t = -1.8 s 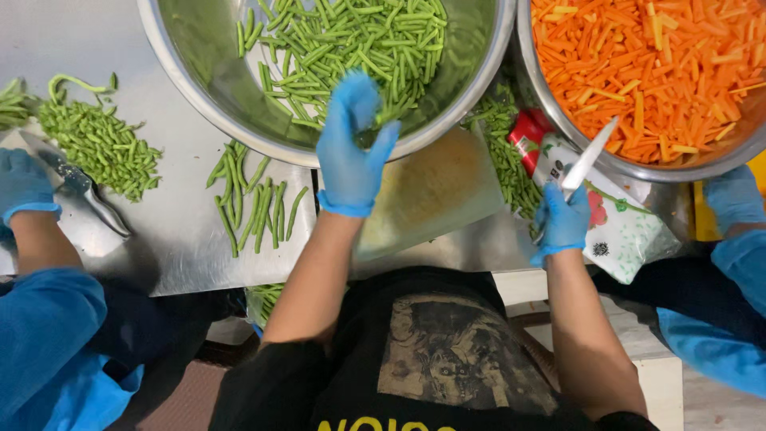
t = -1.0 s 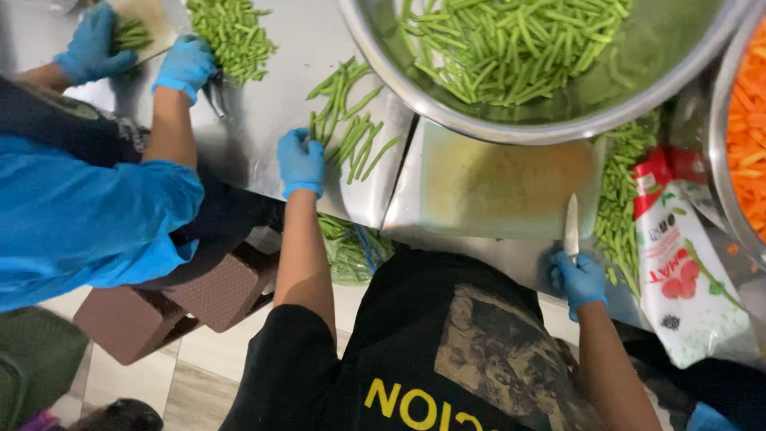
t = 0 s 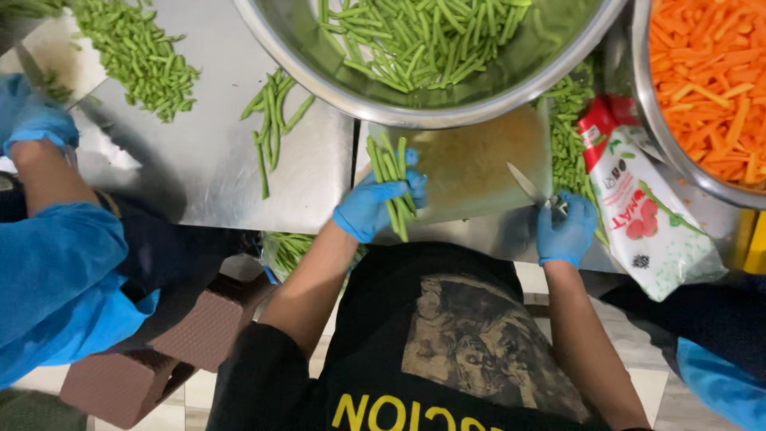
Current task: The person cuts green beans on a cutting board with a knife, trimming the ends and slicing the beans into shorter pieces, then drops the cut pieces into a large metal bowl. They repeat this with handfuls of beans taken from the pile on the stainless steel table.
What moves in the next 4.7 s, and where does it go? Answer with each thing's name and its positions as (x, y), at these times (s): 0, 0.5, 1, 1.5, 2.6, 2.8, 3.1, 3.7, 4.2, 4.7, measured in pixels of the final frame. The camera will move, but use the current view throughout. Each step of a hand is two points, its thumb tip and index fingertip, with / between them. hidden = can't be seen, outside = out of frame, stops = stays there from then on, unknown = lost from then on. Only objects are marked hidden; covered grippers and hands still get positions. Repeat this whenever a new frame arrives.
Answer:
small steel knife: (539, 195) (613, 226) (613, 226) (613, 226) (613, 226) (613, 226) (613, 226) (538, 189) (552, 202) (499, 197)
bunch of green beans: (391, 183) (500, 172) (504, 202) (522, 188) (520, 227) (508, 242) (492, 250) (486, 158) (482, 162) (483, 163)
left hand: (398, 186)/(409, 161) (487, 159)/(492, 152) (525, 212)/(522, 192) (531, 209)/(522, 186) (523, 223)/(522, 230) (512, 247)/(511, 243) (493, 257)/(493, 252) (482, 173)/(475, 151) (460, 195)/(452, 138) (454, 191)/(457, 149)
right hand: (546, 206)/(558, 197) (573, 175)/(500, 151) (566, 169)/(495, 142) (569, 179)/(530, 135) (526, 175)/(508, 169) (503, 198)/(487, 198) (477, 212)/(471, 218) (534, 199)/(547, 175) (547, 233)/(563, 215) (482, 218)/(492, 211)

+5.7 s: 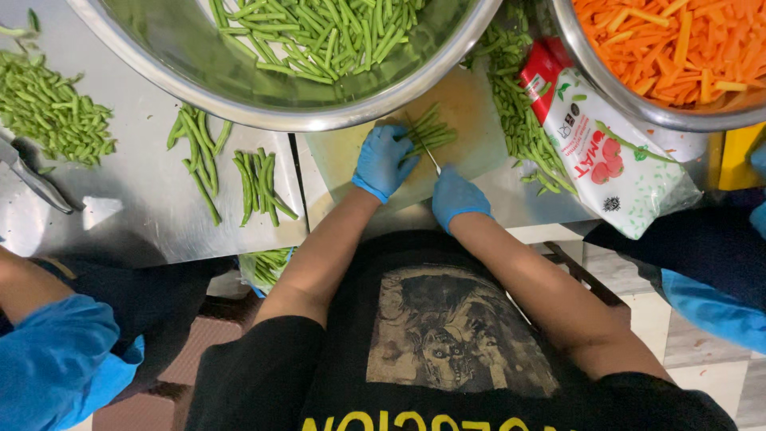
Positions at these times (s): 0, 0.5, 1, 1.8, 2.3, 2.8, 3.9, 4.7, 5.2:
small steel knife: (433, 162) (434, 168) (514, 160) (530, 156) (535, 149) (538, 145) (537, 152) stops
bunch of green beans: (420, 135) (424, 136) (433, 144) (443, 134) (462, 153) hidden hidden hidden hidden
bunch of green beans: (260, 186) (260, 186) (260, 186) (260, 186) (260, 186) (260, 186) (415, 134) (411, 136) (408, 138)
left hand: (415, 160)/(407, 150) (414, 156)/(406, 145) (416, 154)/(421, 130) (450, 150)/(459, 135) (464, 150)/(469, 145) (216, 2)/(196, 1) (421, 151)/(418, 122) (416, 173)/(406, 140) (396, 140)/(392, 128)
right hand: (443, 182)/(448, 179) (442, 188)/(447, 186) (503, 185)/(513, 180) (519, 174)/(525, 175) (521, 173)/(529, 174) (524, 170)/(532, 172) (523, 174)/(533, 179) stops

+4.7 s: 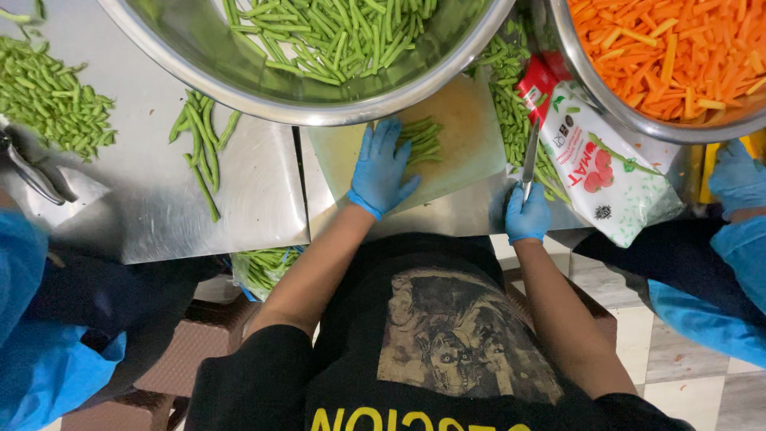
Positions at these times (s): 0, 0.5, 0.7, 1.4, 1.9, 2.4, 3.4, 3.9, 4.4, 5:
small steel knife: (529, 168) (529, 167) (528, 167) (528, 167) (512, 176) (428, 175) (426, 167) (416, 153) (446, 193) hidden
left hand: (414, 178)/(405, 146) (397, 145)/(393, 133) (403, 127)/(400, 118) (400, 146)/(391, 131) (405, 147)/(390, 125) (412, 171)/(391, 119) (413, 167)/(393, 132) (411, 169)/(391, 137) (409, 175)/(389, 125) (403, 183)/(371, 124)
right hand: (517, 186)/(524, 191) (516, 186)/(524, 190) (516, 185)/(524, 188) (516, 186)/(524, 189) (502, 189)/(509, 190) (431, 191)/(441, 187) (436, 190)/(445, 186) (422, 169)/(432, 169) (457, 209)/(465, 200) (435, 152)/(433, 130)

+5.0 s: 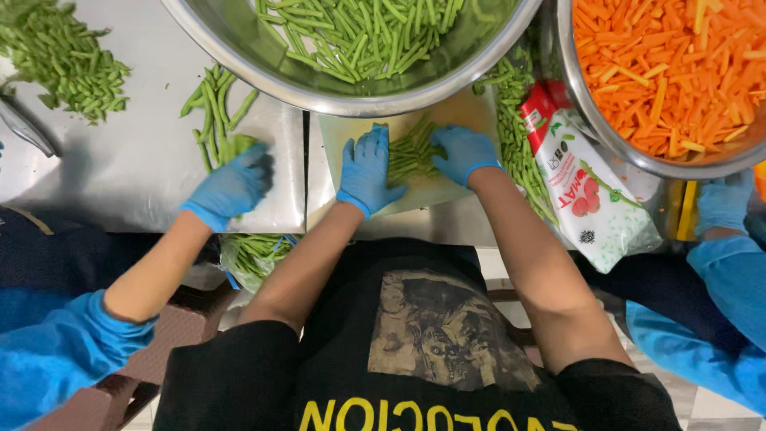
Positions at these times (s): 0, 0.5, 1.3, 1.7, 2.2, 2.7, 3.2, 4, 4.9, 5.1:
bunch of green beans: (409, 154) (408, 154) (405, 149) (402, 146) (412, 160) (419, 167) (437, 154) hidden hidden hidden
left hand: (402, 189)/(378, 128) (385, 176)/(372, 133) (395, 156)/(391, 136) (392, 154)/(393, 137) (404, 172)/(403, 144) (429, 163)/(433, 155) (422, 155)/(456, 131) (423, 160)/(434, 132) (436, 88)/(440, 57) (465, 150)/(472, 141)
right hand: (436, 163)/(437, 142) (462, 142)/(474, 102) (450, 179)/(443, 161) (454, 103)/(462, 89) (425, 156)/(425, 150) (508, 179)/(530, 154) (487, 193)/(514, 167) stops

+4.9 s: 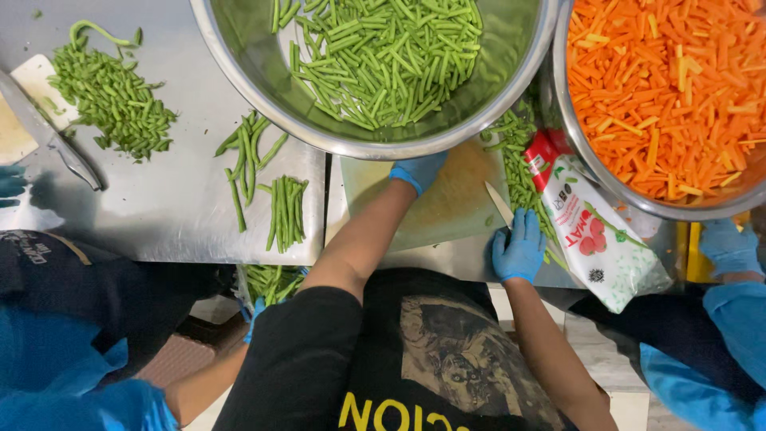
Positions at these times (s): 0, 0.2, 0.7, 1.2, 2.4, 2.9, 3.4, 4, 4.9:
small steel knife: (506, 214) (506, 214) (506, 214) (506, 214) (444, 227) (420, 217) (420, 214) (435, 242) (449, 245)
left hand: (447, 137)/(450, 111) (474, 193)/(480, 185) (426, 76)/(415, 49) (411, 68)/(419, 67) (407, 223)/(408, 200) (410, 221)/(407, 207) (411, 223)/(408, 215) (414, 211)/(407, 205) (454, 181)/(450, 158)
right hand: (500, 233)/(522, 208) (500, 235)/(522, 210) (498, 235)/(519, 210) (498, 240)/(517, 213) (444, 245)/(450, 242) (425, 240)/(431, 233) (429, 239)/(432, 233) (452, 263)/(453, 258) (462, 262)/(466, 258)

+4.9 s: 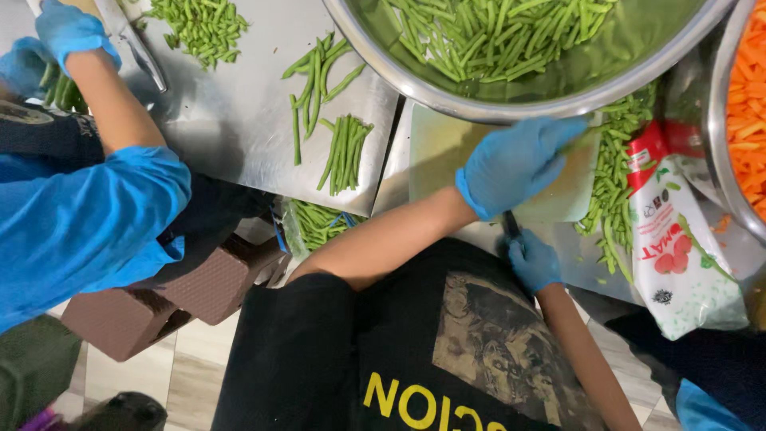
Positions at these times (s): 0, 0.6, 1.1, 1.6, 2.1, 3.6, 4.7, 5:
small steel knife: (511, 226) (512, 226) (511, 229) (539, 222) (520, 202) (539, 176) (505, 194) (512, 197)
bunch of green beans: (346, 153) (353, 140) (469, 183) (500, 163) (496, 166) (505, 165) stops
left hand: (546, 159)/(551, 131) (368, 157)/(342, 137) (472, 183)/(482, 171) (497, 180)/(511, 146) (475, 164)/(476, 122) (495, 190)/(511, 144) (484, 192)/(487, 143) (486, 193)/(487, 144)
right hand: (512, 244)/(518, 242) (511, 241)/(512, 234) (510, 242)/(510, 236) (527, 232)/(518, 234) (516, 222)/(521, 217) (540, 199)/(548, 179) (504, 212)/(510, 213) (509, 215)/(517, 214)

